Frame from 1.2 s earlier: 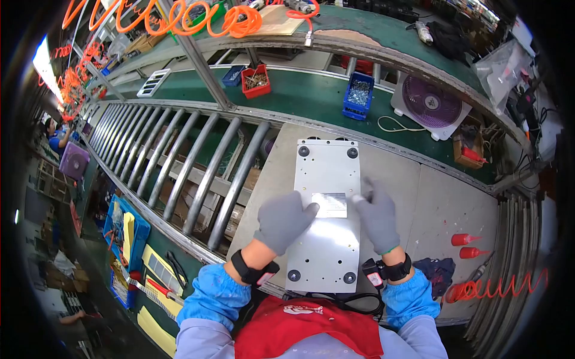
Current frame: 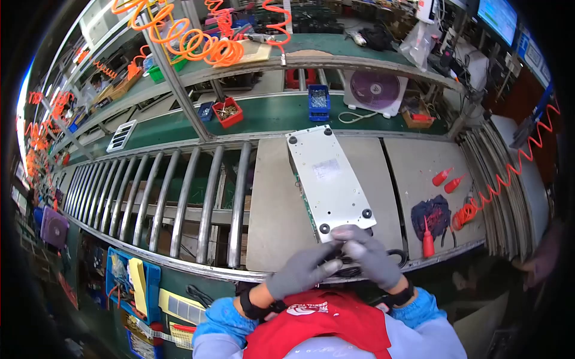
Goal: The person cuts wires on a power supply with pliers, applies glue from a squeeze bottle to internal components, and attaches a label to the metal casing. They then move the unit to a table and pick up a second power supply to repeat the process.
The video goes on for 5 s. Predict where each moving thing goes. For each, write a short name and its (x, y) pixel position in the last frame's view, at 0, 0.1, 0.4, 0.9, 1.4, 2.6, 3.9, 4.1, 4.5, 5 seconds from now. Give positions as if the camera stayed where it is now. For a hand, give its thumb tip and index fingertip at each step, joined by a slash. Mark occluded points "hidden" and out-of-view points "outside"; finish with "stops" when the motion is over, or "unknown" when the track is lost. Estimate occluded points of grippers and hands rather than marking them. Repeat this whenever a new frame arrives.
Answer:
metal-cased power supply unit: (330, 182) (330, 182) (330, 182) (330, 182) (339, 189) (332, 237) outside outside outside hidden
bundled black power cord: (364, 265) (369, 264) (369, 264) (334, 290) (447, 281) (398, 312) hidden hidden hidden hidden
left hand: (339, 263)/(339, 249) (316, 276)/(314, 269) (207, 303)/(206, 305) (251, 259)/(247, 254) (338, 215)/(334, 218) (307, 220)/(316, 222) outside outside unknown
right hand: (350, 244)/(333, 238) (304, 257)/(291, 256) (311, 283)/(317, 270) (339, 299)/(337, 281) (444, 290)/(443, 266) (387, 321)/(386, 312) unknown

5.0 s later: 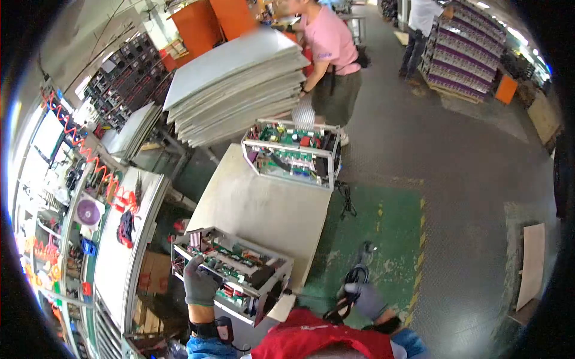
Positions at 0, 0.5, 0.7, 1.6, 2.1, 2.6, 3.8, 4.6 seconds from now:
metal-cased power supply unit: (234, 272) (259, 248) (265, 212) (282, 170) (282, 170) hidden hidden hidden
bundled black power cord: (352, 287) (370, 241) (374, 218) (365, 201) (335, 234) hidden hidden hidden
left hand: (201, 256)/(206, 255) (230, 221)/(237, 220) (246, 183)/(249, 184) (278, 177)/(271, 178) (332, 307)/(328, 309) unknown
right hand: (347, 287)/(342, 288) (369, 234)/(363, 235) (372, 211)/(368, 213) (376, 183)/(377, 186) (364, 199)/(366, 203) unknown

